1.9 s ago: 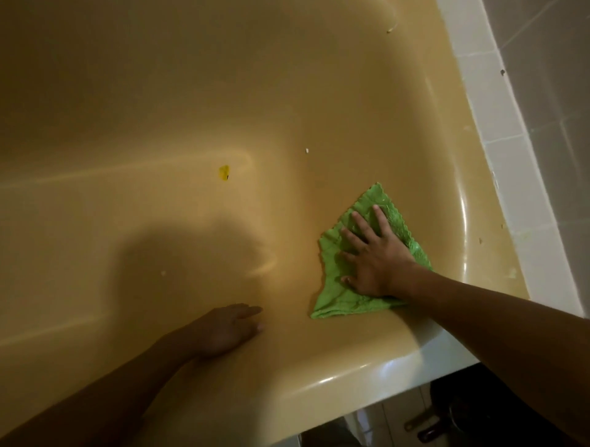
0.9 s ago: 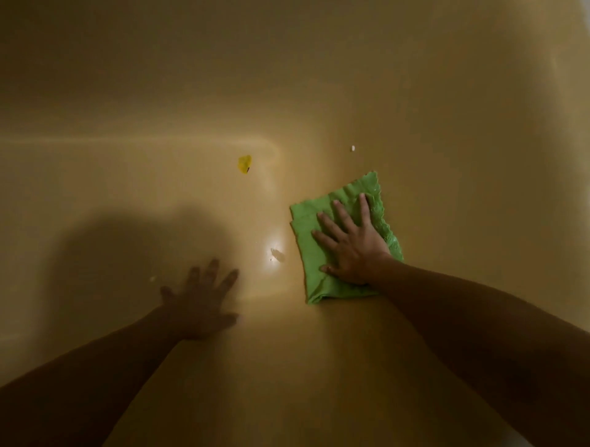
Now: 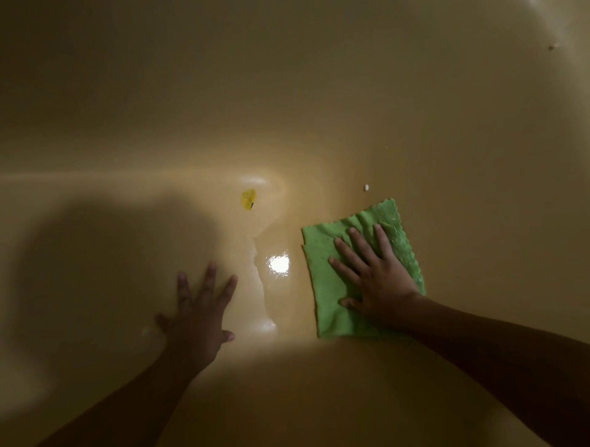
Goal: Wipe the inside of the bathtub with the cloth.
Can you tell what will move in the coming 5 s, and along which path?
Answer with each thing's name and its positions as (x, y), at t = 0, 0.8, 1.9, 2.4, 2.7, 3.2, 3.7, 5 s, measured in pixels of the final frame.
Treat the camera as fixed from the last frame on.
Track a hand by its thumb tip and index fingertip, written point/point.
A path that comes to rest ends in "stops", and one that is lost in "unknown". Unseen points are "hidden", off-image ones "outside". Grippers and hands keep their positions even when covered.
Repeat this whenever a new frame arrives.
green cleaning cloth: (362, 271) (430, 229) (371, 198) (527, 270) (508, 237) (434, 409) (420, 441) (451, 395)
left hand: (241, 336)/(232, 273) (236, 365)/(242, 300) (251, 385)/(241, 327) unknown
right hand: (337, 300)/(330, 253) (391, 254)/(391, 199) (348, 234)/(337, 193) (474, 314)/(449, 253) (451, 283)/(437, 220) outside/(377, 383) outside/(354, 406) outside/(391, 365)

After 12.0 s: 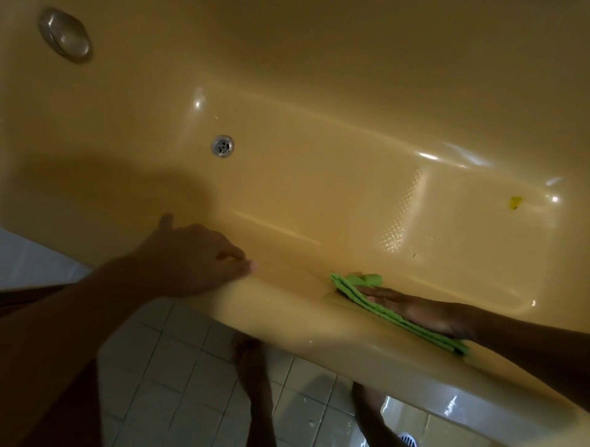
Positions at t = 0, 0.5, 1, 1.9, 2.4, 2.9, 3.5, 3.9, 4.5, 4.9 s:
green cleaning cloth: hidden hidden (333, 301) (261, 253) (291, 267) (229, 246) (242, 240) (238, 249) (243, 233) (192, 239)
left hand: (259, 254)/(251, 256) (193, 229)/(201, 228) (185, 218)/(197, 194) (173, 210)/(187, 180) (137, 218)/(154, 189) (110, 205)/(132, 174) (114, 207)/(134, 173) (112, 207)/(137, 178) (111, 204)/(125, 161) (89, 185)/(84, 132)

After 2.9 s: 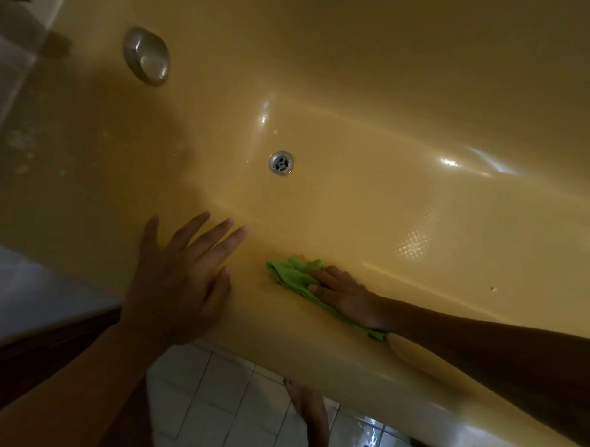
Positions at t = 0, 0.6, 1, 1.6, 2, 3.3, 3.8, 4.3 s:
green cleaning cloth: (322, 293) (321, 278) (351, 310) (326, 272) (296, 295) (193, 216) (222, 245) (158, 194)
left hand: (225, 269)/(240, 229) (228, 270)/(242, 227) (227, 272)/(245, 232) (227, 269)/(236, 217) (213, 255)/(208, 195) (84, 199)/(79, 149) (82, 197)/(78, 148) (82, 193)/(76, 146)
right hand: (309, 285)/(305, 271) (305, 265)/(312, 267) (335, 295)/(342, 305) (309, 271)/(316, 267) (272, 277)/(279, 275) (181, 205)/(196, 210) (208, 235)/(219, 226) (134, 185)/(155, 171)

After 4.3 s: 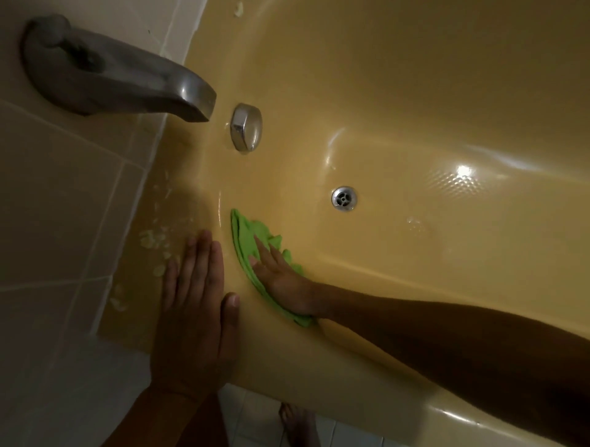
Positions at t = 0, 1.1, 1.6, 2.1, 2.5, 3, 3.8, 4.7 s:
green cleaning cloth: (265, 264) (278, 252) (280, 273) (289, 281) (252, 216) (250, 207) (242, 201) (246, 201)
left hand: (230, 292)/(214, 242) (237, 293)/(219, 246) (244, 271)/(243, 224) (251, 132)/(298, 106) (249, 48)/(253, 1) (217, 70)/(195, 100) (225, 81)/(195, 101) (241, 102)/(231, 81)
right hand: (248, 261)/(254, 239) (274, 239)/(267, 250) (266, 270)/(264, 249) (268, 280)/(265, 254) (227, 204)/(241, 178) (223, 198)/(242, 170) (214, 204)/(232, 168) (226, 188)/(243, 162)

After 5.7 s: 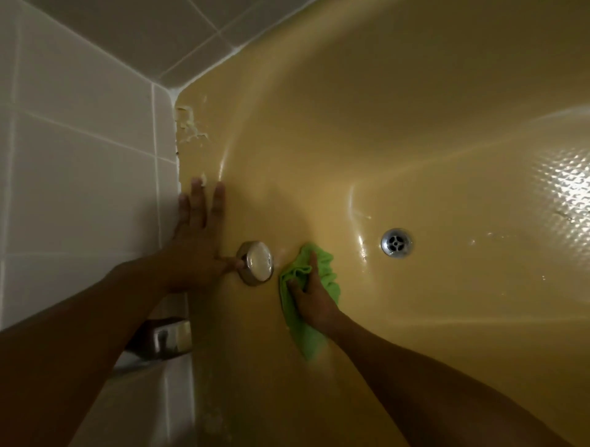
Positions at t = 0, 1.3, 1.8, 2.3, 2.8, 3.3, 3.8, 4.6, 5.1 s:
green cleaning cloth: (310, 293) (300, 199) (336, 260) (313, 195) (303, 133) (306, 212) (310, 248) (310, 210) (292, 135)
left hand: (246, 267)/(215, 184) (251, 267)/(220, 180) (252, 269)/(225, 178) (252, 267)/(224, 173) (252, 267)/(220, 172) (252, 264)/(220, 170) (256, 254)/(221, 161) (257, 254)/(219, 158) (264, 233)/(217, 134)
right hand: (288, 279)/(314, 251) (279, 203)/(296, 172) (319, 267)/(323, 251) (299, 187)/(324, 164) (270, 127)/(307, 105) (285, 202)/(304, 178) (295, 266)/(299, 233) (282, 211)/(296, 183) (274, 161)/(272, 120)

